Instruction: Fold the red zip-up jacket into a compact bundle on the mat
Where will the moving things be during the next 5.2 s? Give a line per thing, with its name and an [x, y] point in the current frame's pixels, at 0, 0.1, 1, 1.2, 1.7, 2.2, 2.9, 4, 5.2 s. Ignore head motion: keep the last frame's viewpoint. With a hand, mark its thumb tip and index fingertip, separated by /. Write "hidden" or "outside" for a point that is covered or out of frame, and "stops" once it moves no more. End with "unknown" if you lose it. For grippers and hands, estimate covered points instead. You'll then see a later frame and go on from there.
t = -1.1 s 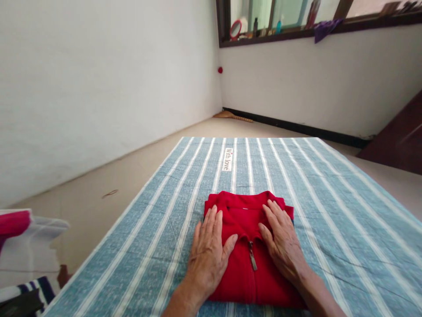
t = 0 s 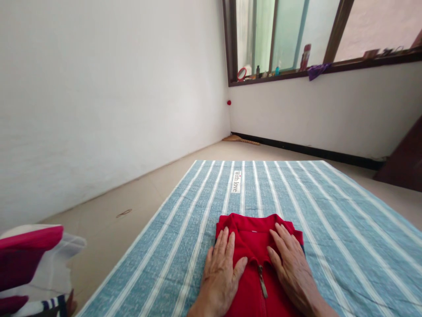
left hand: [241, 259]/[234, 234] [239, 258]/[233, 234] [221, 243]/[221, 246] stops

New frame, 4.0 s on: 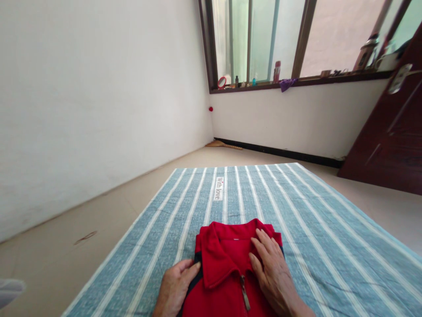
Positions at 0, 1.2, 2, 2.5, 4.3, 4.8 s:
red zip-up jacket: [236, 272] [236, 272] [236, 272] [241, 275] [287, 215] [307, 174]
left hand: [203, 262]/[203, 269] [203, 262]/[203, 268] [202, 262]/[203, 267] [204, 262]/[205, 265] [241, 217]/[235, 207] [275, 174]/[274, 170]
right hand: [252, 256]/[250, 240] [253, 257]/[250, 241] [281, 241]/[281, 234] [273, 258]/[278, 271] [302, 216]/[295, 206] [316, 169]/[315, 167]

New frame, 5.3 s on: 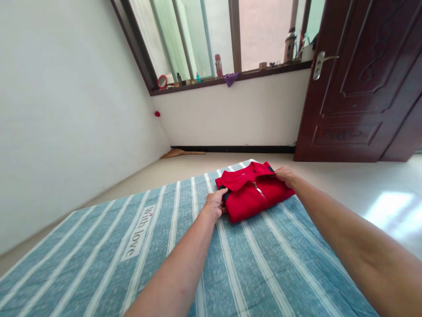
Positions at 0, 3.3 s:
red zip-up jacket: [254, 191] outside
left hand: [229, 188]/[228, 190] outside
right hand: [266, 173]/[271, 175] outside

